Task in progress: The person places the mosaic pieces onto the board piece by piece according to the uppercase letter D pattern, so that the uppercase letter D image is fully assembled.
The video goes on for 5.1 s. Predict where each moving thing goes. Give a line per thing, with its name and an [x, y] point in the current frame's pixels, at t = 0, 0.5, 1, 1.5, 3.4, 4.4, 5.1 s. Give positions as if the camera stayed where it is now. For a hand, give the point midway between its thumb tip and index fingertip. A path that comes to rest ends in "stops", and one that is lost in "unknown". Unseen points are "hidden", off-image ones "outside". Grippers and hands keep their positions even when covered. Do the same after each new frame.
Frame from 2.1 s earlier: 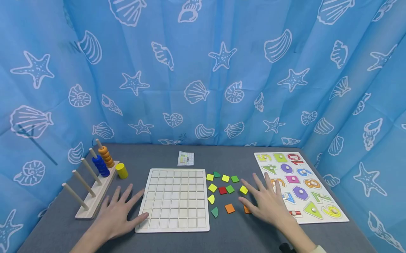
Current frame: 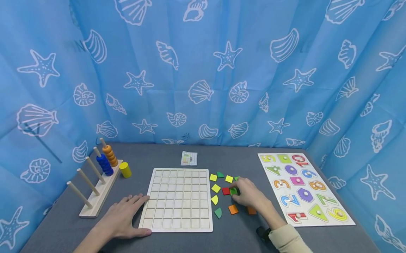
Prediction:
green square tile: [233, 191] [229, 190] [210, 182] [183, 183] [165, 180] stops
right hand: [234, 194] [229, 192] [210, 183] [184, 184] [171, 181] [216, 171] [234, 179]

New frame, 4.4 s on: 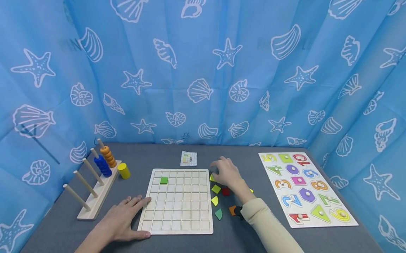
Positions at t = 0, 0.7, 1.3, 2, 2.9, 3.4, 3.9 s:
green square tile: [239, 180] [239, 180] [239, 180] [238, 180] [230, 175] [208, 172] [181, 178]
right hand: [216, 171] [234, 179] [239, 182] [239, 182] [230, 177] [207, 174] [181, 180]

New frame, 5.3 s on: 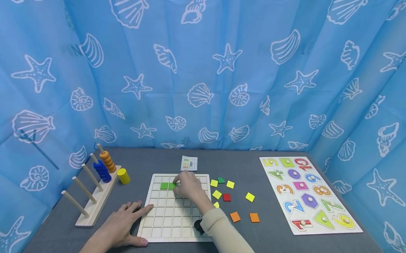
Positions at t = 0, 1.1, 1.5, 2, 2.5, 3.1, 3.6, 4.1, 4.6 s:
yellow square tile: [214, 183] [214, 183] [214, 183] [214, 183] [213, 183] [213, 181] [204, 182] [187, 185] [184, 186]
right hand: [178, 187] [209, 182] [213, 183] [215, 184] [216, 184] [215, 182] [206, 183] [190, 187] [191, 185]

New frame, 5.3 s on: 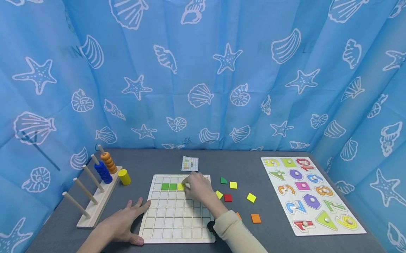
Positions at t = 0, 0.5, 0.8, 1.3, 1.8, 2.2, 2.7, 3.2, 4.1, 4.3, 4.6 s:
dark green quarter-circle tile: [224, 181] [224, 181] [224, 181] [224, 181] [222, 182] [221, 183] [221, 184] [221, 182] [198, 188] [192, 191] [189, 192]
right hand: [187, 187] [190, 186] [201, 183] [220, 182] [223, 183] [220, 184] [220, 185] [219, 184] [197, 189] [190, 192] [188, 194]

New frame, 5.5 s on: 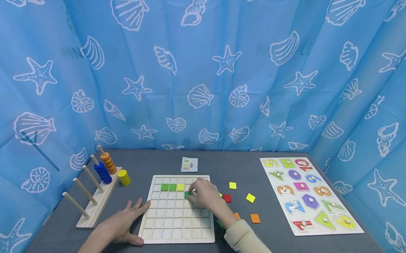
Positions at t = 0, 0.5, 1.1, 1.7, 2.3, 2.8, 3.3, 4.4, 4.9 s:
red square tile: [227, 198] [227, 198] [227, 198] [227, 199] [227, 198] [226, 198] [213, 196] [189, 202] [188, 202]
right hand: [192, 196] [208, 197] [225, 201] [228, 201] [227, 201] [226, 200] [213, 199] [190, 205] [190, 205]

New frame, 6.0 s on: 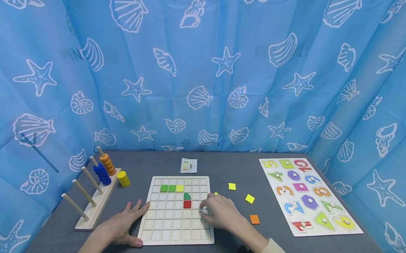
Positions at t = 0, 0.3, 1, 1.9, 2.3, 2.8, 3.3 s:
dark green quarter-circle tile: [220, 222] [220, 222] [220, 223] [216, 221] [200, 219] [187, 214] [187, 212]
right hand: [205, 214] [214, 224] [220, 229] [214, 227] [199, 223] [186, 219] [187, 216]

